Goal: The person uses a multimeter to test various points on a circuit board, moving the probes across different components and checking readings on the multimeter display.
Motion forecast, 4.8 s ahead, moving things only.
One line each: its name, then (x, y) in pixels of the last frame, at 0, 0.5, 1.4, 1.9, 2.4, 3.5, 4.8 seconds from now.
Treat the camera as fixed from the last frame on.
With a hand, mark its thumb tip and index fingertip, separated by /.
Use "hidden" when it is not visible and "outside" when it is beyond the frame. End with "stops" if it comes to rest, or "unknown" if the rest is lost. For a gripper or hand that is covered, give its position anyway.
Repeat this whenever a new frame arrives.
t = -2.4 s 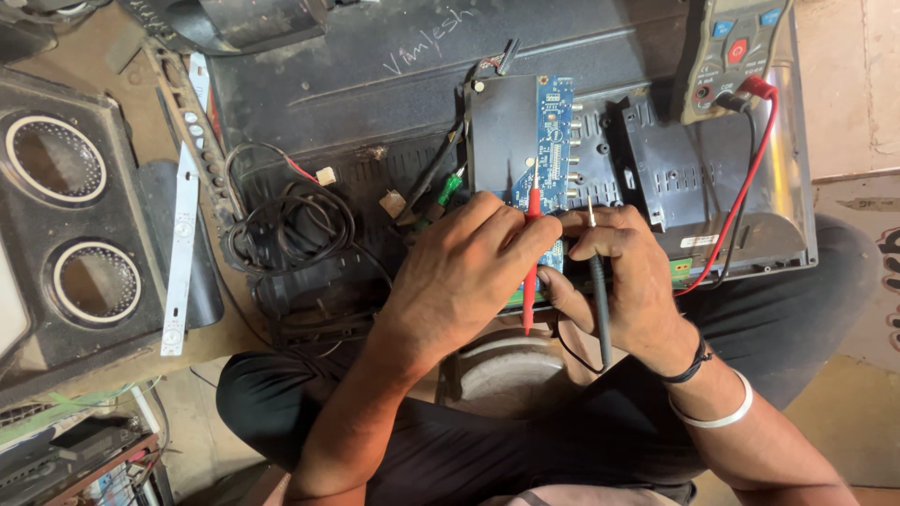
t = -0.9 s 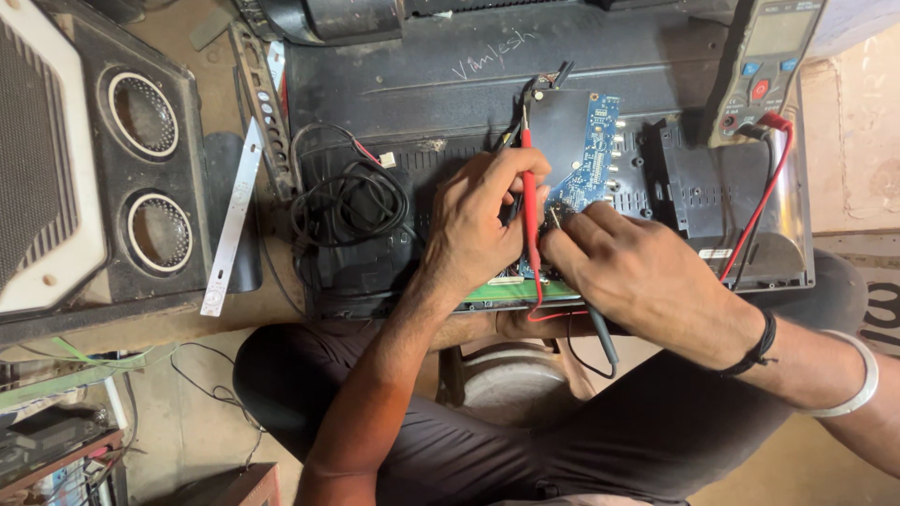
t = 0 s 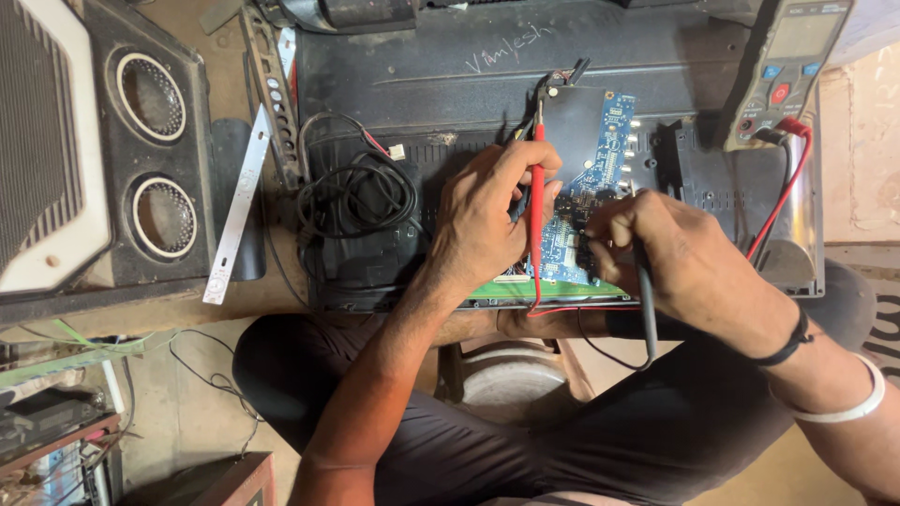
red multimeter probe: (537, 194) (529, 201) (538, 198) (539, 200) (538, 203) (535, 204) (525, 176)
black multimeter probe: (645, 288) (584, 286) (615, 289) (604, 293) (598, 294) (599, 291) (710, 294)
blue circuit board: (581, 186) (579, 187) (577, 185) (577, 189) (577, 189) (578, 190) (594, 171)
left hand: (559, 190)/(550, 161) (555, 186)/(545, 161) (561, 203)/(550, 169) (561, 203)/(551, 171) (562, 202)/(552, 172) (559, 203)/(549, 173) (552, 176)/(557, 136)
right hand: (598, 254)/(632, 232) (590, 264)/(582, 237) (581, 264)/(603, 241) (582, 253)/(611, 261) (581, 250)/(609, 258) (569, 248)/(592, 242) (642, 251)/(661, 237)

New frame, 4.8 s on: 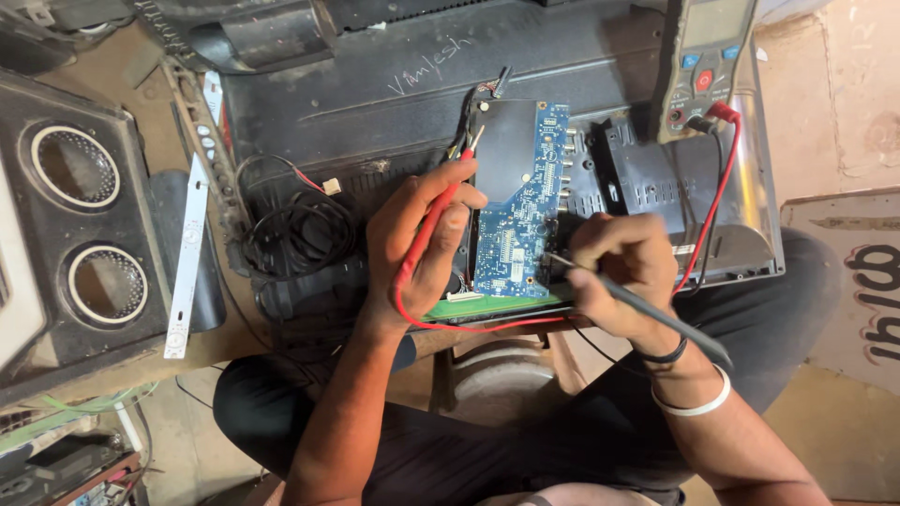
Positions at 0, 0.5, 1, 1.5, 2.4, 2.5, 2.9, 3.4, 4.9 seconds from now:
red multimeter probe: (437, 211) (388, 211) (430, 234) (384, 251) (488, 242) stops
black multimeter probe: (640, 305) (616, 295) (641, 266) (576, 142) stops
green screwdriver: hidden (436, 207) (440, 209) (430, 218) (580, 306) (582, 283) (580, 301) (580, 313) hidden
left hand: (463, 208)/(465, 164) (412, 193)/(408, 148) (441, 225)/(434, 187) (432, 240)/(394, 202) (525, 300)/(503, 199) (531, 294)/(503, 200) (535, 297)/(504, 202) (538, 286)/(502, 208) (532, 283)/(494, 205)
right hand: (575, 264)/(594, 246) (545, 266)/(553, 258) (585, 266)/(596, 260) (635, 212)/(668, 181) (548, 278)/(547, 261) (559, 268)/(565, 248) (554, 284)/(556, 272) (552, 293)/(545, 275) (575, 307)/(533, 276)

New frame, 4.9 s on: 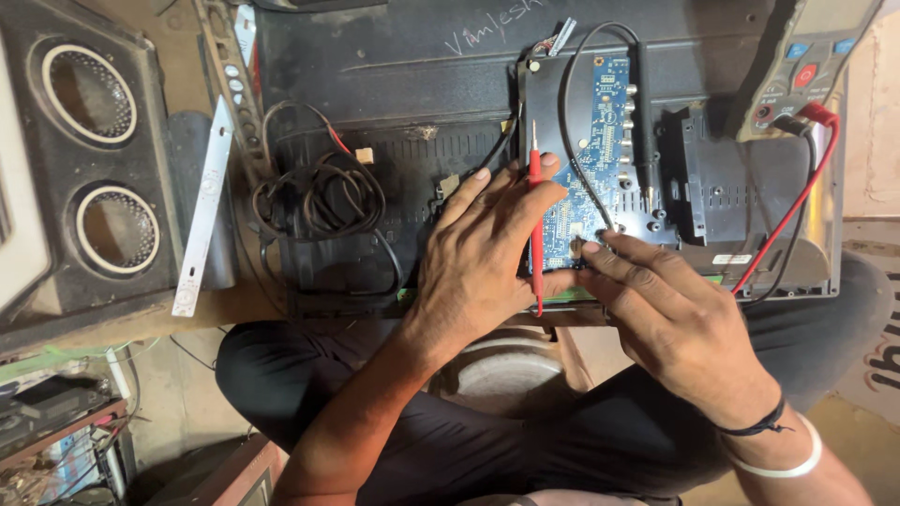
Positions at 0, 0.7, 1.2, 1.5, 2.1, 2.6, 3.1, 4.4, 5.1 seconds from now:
left hand: (579, 278)/(554, 188) (578, 280)/(552, 187) (573, 284)/(552, 193) (575, 282)/(550, 193) (565, 284)/(549, 191) stops
right hand: (622, 309)/(584, 271) (621, 302)/(580, 270) (620, 303)/(583, 272) (602, 297)/(577, 276) (604, 295)/(570, 270) (588, 288)/(578, 273) stops

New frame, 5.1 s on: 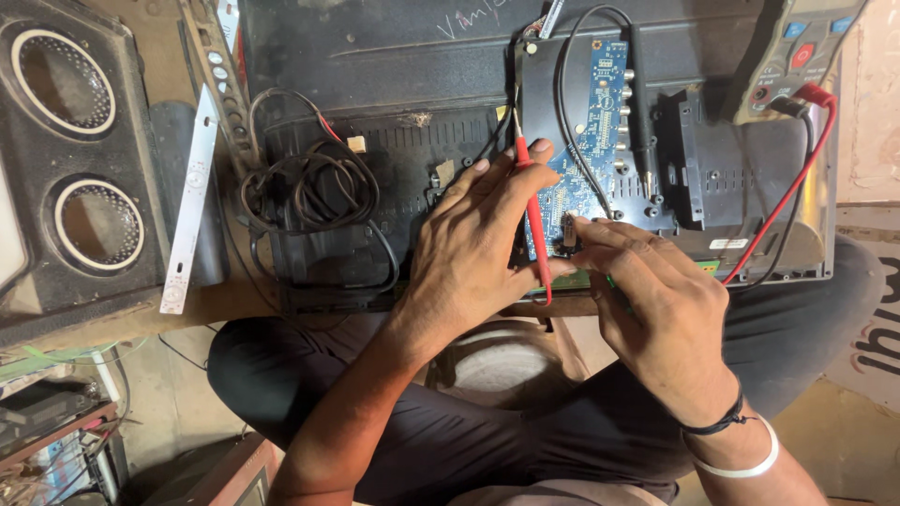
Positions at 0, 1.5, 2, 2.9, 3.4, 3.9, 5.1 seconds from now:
green screwdriver: (613, 288) (664, 267) (644, 278) (655, 268) (651, 280) (646, 279) (642, 282)
left hand: (569, 267)/(548, 172) (566, 245)/(564, 206) (562, 252)/(568, 235) (569, 242)/(563, 202) (584, 273)/(572, 194) (588, 267)/(569, 201) (587, 269)/(563, 207)
right hand: (593, 273)/(587, 253) (637, 273)/(661, 257) (604, 285)/(624, 270) (656, 294)/(620, 234) (609, 253)/(611, 238) (610, 244)/(617, 242) (603, 248)/(618, 243)

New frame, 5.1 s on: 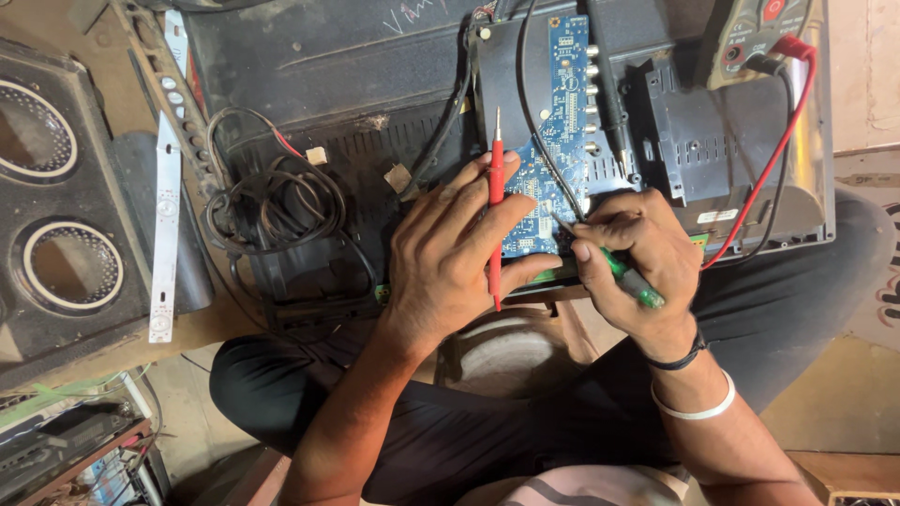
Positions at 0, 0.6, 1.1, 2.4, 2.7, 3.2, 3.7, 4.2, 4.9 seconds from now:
red multimeter probe: (495, 214) (496, 210) (501, 200) (481, 204) (480, 202) (482, 204) (467, 196) (442, 188) (447, 186)
green screwdriver: (617, 268) (619, 260) (643, 273) (613, 270) (613, 268) (606, 263) (620, 268) (613, 253) (612, 251)
left hand: (557, 261)/(523, 201) (558, 260)/(525, 201) (560, 256)/(535, 196) (538, 265)/(520, 197) (540, 260)/(518, 195) (539, 257)/(515, 192) (519, 255)/(501, 190) (494, 247)/(476, 189) (499, 247)/(481, 186)
right hand: (576, 236)/(589, 230) (574, 233)/(589, 226) (590, 248)/(596, 236) (578, 251)/(589, 246) (576, 253)/(584, 246) (568, 247)/(588, 234) (585, 250)/(595, 244) (582, 244)/(589, 233) (579, 244)/(591, 231)

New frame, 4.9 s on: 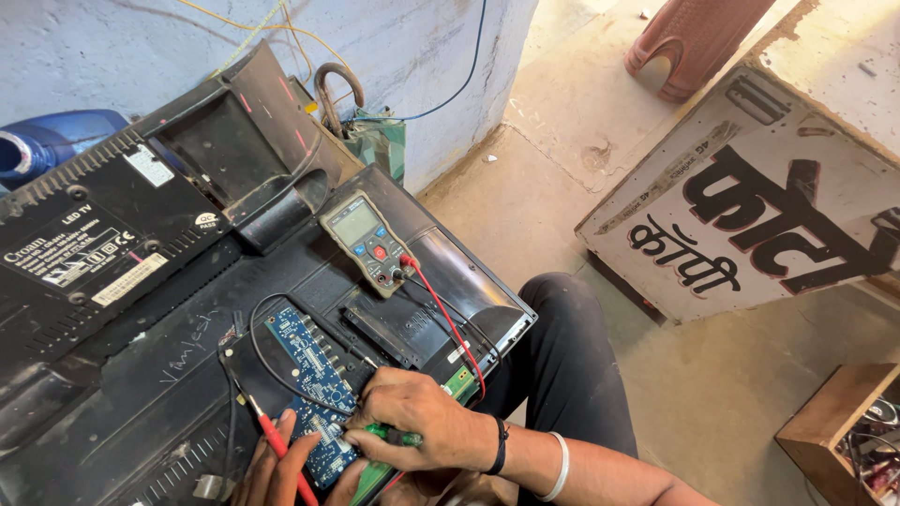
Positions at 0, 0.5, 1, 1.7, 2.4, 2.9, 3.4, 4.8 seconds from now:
red multimeter probe: (284, 455) (295, 454) (295, 458) (303, 450) stops
green screwdriver: (382, 432) (389, 432) (390, 434) (403, 423) (388, 442) (384, 439) (386, 428) (390, 432)
left hand: (355, 464)/(310, 435) (363, 463)/(316, 434) (362, 467)/(313, 432) (363, 449)/(309, 429) stops
right hand: (355, 446)/(359, 431) (359, 445)/(362, 434) (361, 447)/(361, 437) (371, 426)/(365, 416) (360, 444)/(355, 426) (358, 445)/(353, 426) (358, 435)/(354, 416) (356, 435)/(352, 420)

